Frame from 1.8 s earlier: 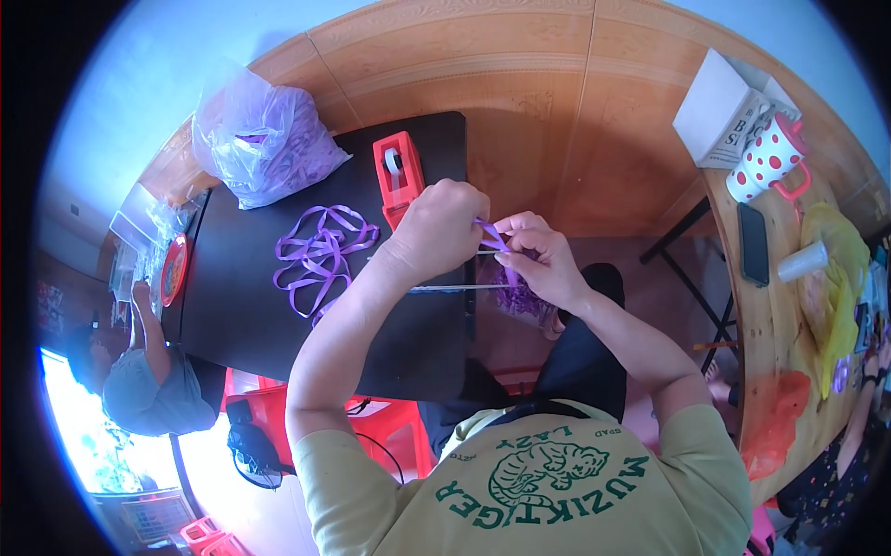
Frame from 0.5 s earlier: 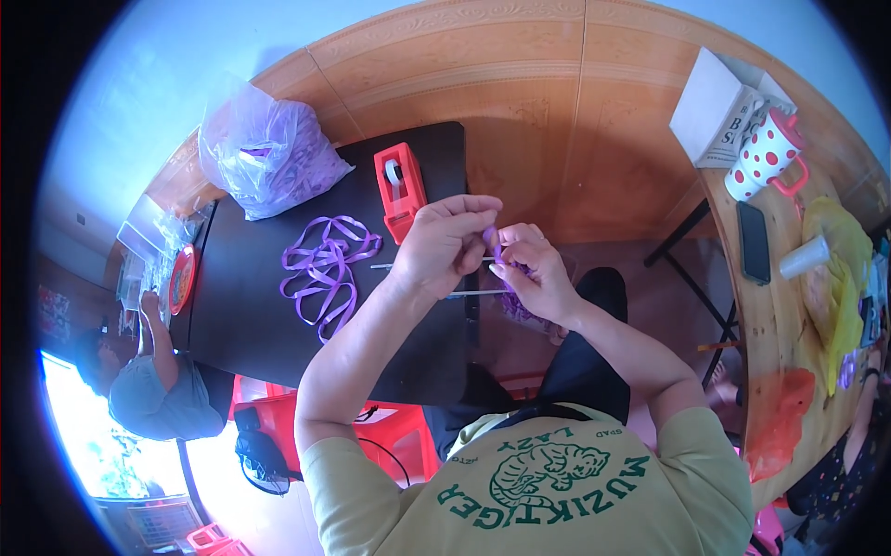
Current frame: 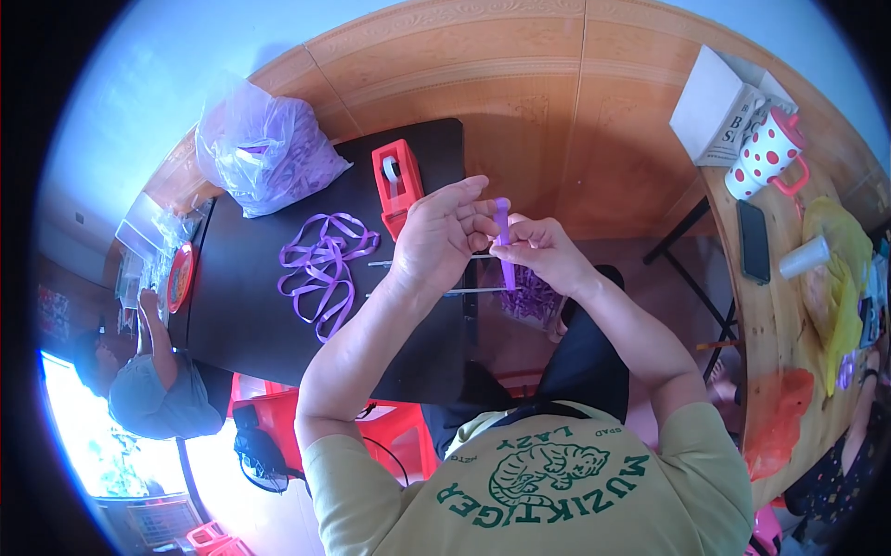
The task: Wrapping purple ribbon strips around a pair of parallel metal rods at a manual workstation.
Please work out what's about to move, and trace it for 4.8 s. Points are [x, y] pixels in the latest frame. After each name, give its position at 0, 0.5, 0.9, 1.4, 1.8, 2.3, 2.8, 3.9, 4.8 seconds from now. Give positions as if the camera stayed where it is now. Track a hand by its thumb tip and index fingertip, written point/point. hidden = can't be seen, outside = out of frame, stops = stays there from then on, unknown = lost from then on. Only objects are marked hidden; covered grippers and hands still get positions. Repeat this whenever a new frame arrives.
purple ribbon strip: [505, 247] [505, 245] [510, 245] [509, 258] [513, 274] [512, 273] [513, 275] [517, 288] [515, 261]
piece of clear tape: hidden hidden hidden hidden hidden hidden hidden [402, 186] [419, 228]
left hand: [465, 187]/[484, 180] [474, 181]/[491, 181] [488, 181]/[503, 184] [521, 353]/[534, 342] [510, 307]/[507, 289] [511, 282]/[515, 269] [515, 301]/[517, 293] stops
right hand: [499, 251]/[493, 249] [495, 245]/[489, 244] [500, 238]/[496, 238] [505, 239]/[502, 243] [518, 260]/[510, 260] [515, 282]/[511, 280] [530, 312]/[526, 312] [409, 194]/[419, 204] [419, 229]/[425, 233]

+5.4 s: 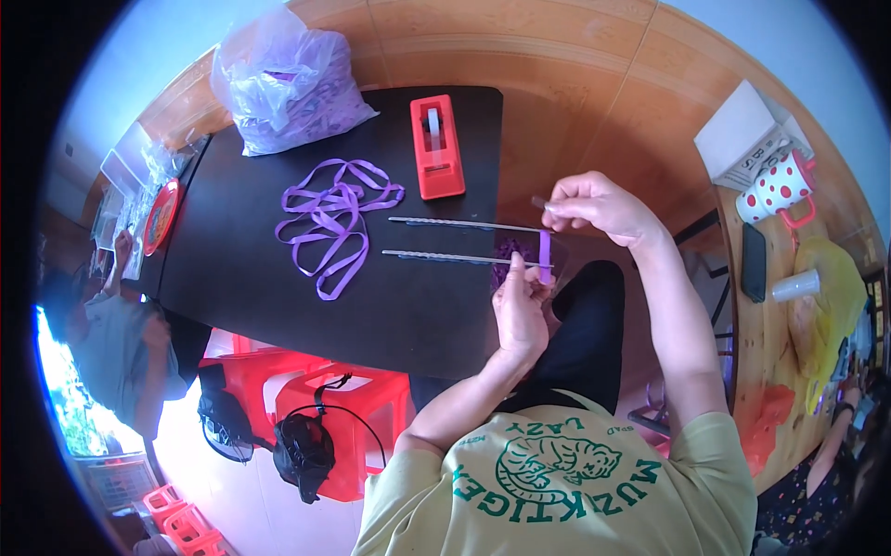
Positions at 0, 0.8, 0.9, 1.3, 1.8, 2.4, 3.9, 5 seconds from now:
left hand: [515, 259]/[538, 274] [530, 244]/[534, 256] [530, 247]/[533, 257] [524, 253]/[530, 255] [528, 267]/[536, 274] [534, 264]/[538, 258] [536, 261]/[540, 257] [531, 265]/[538, 271]
right hand: [547, 209]/[548, 218] [551, 251]/[551, 260] [551, 251]/[553, 260] [543, 260]/[538, 259] [532, 261]/[523, 261] [515, 248]/[500, 247] [551, 253]/[552, 252] [538, 254]/[521, 260]

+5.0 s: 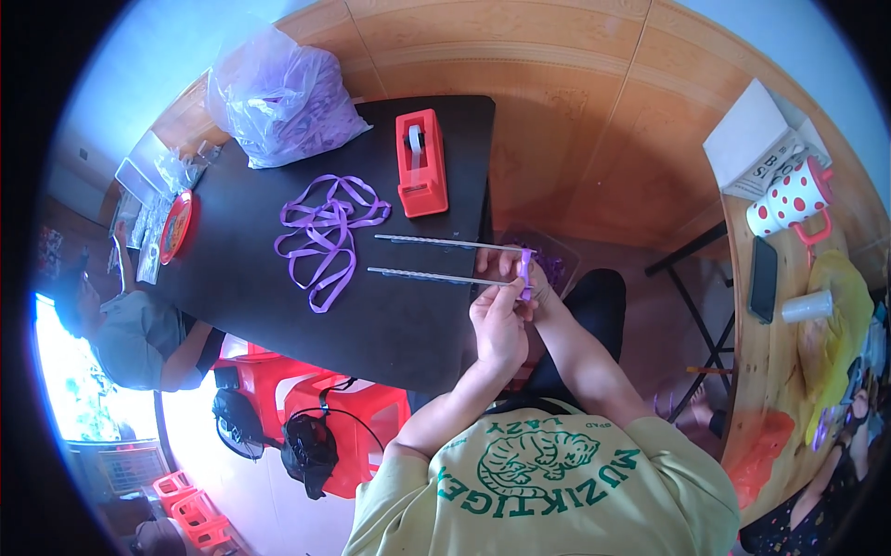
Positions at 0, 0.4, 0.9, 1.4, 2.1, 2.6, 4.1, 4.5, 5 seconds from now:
purple ribbon strip: [525, 272] [529, 271] [555, 270] hidden hidden hidden hidden hidden hidden
purple ribbon strip: hidden hidden hidden [334, 204] [308, 174] [424, 179] [525, 263] stops
left hand: [515, 281]/[521, 288] [519, 282]/[529, 292] [493, 403]/[505, 405] [319, 208]/[318, 200] [287, 113]/[289, 102] [426, 198]/[431, 169] [523, 272]/[529, 267] [523, 269]/[522, 254] [528, 273]/[534, 269]
right hand: [521, 271]/[505, 277] [531, 266]/[525, 237] [563, 262]/[568, 241] [569, 245]/[572, 235] [487, 235]/[473, 218] [438, 234]/[438, 128] [531, 248]/[522, 247] [534, 264]/[530, 264] [532, 285]/[530, 288]

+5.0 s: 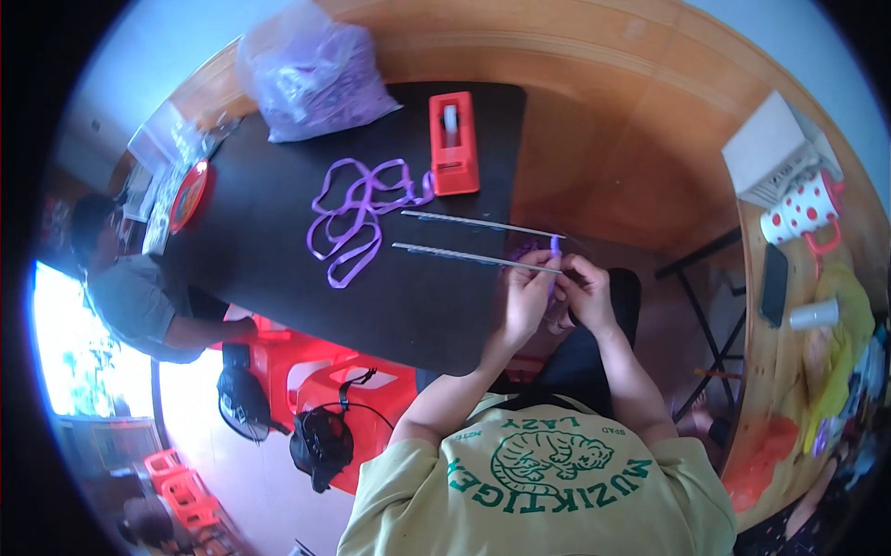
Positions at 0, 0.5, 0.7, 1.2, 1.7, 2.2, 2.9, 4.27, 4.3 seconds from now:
purple ribbon strip: [555, 249] [554, 251] [569, 245] [555, 251] [551, 257] [550, 268] [555, 264] [552, 220] [551, 220]
left hand: [555, 261]/[560, 257] [556, 265]/[561, 265] [564, 263]/[570, 262] [554, 268]/[555, 262] [548, 280]/[554, 275] [532, 294]/[541, 287] [545, 289]/[554, 292] [553, 330]/[557, 318] [548, 316]/[550, 303]
right hand: [557, 273]/[556, 275] [558, 281]/[555, 281] [565, 282]/[560, 276] [546, 298]/[543, 292] [570, 278]/[566, 271] [548, 285]/[540, 282] [574, 299]/[578, 288] [556, 215]/[543, 220] [556, 216]/[543, 222]

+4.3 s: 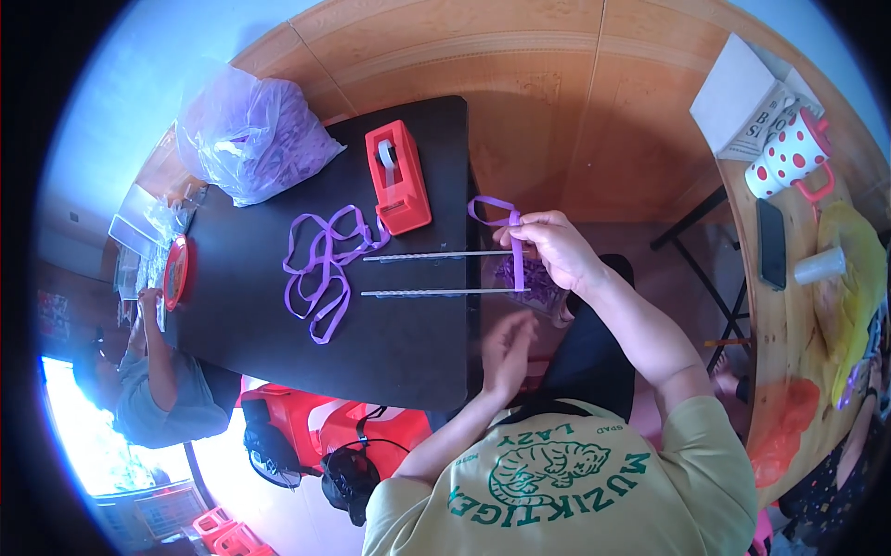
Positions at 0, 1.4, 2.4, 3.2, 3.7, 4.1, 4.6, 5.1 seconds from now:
purple ribbon strip: [512, 234] [520, 280] [522, 292] [520, 295] [519, 303] stops
left hand: [531, 330]/[532, 315] [522, 311]/[529, 304] [531, 347]/[536, 342] [484, 349]/[486, 340] [511, 370]/[520, 364] [518, 401]/[530, 386] [528, 413]/[540, 390] [532, 408]/[548, 382]
right hand: [517, 228]/[504, 238] [537, 304]/[531, 292] [529, 318]/[523, 314] [523, 318]/[520, 315] [523, 319]/[519, 313] [521, 317]/[519, 312] [518, 331]/[519, 322] [521, 334]/[521, 321]

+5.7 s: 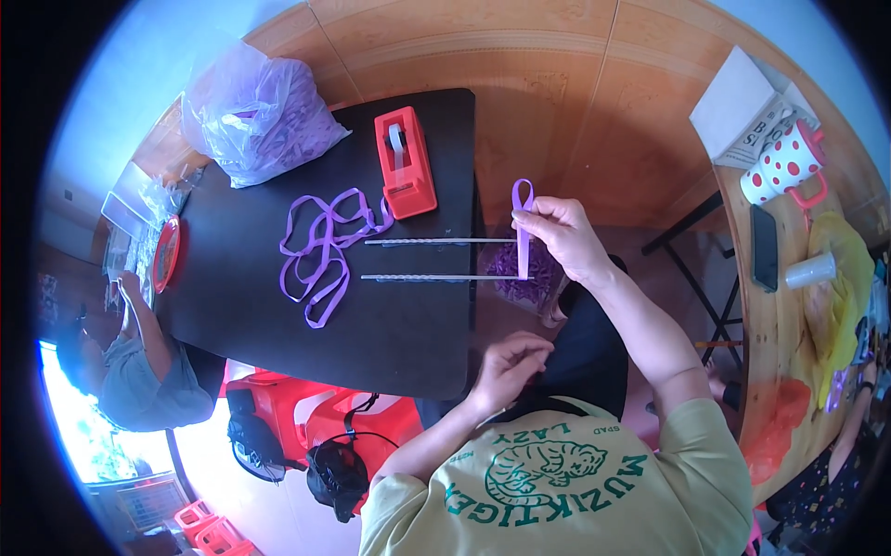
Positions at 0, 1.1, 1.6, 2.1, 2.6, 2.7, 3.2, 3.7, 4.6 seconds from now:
purple ribbon strip: [522, 236] [520, 263] stops
left hand: [540, 352]/[551, 345] [516, 255]/[520, 237] [513, 278]/[520, 263] [515, 278]/[522, 265] [515, 282]/[517, 268] [516, 281]/[518, 267] [519, 279]/[520, 265] [516, 273]/[518, 258] [518, 266]/[520, 262]
right hand: [519, 216]/[517, 226] [521, 240]/[516, 244] [540, 292]/[543, 281] [531, 285]/[529, 283] [529, 288]/[527, 292] stops

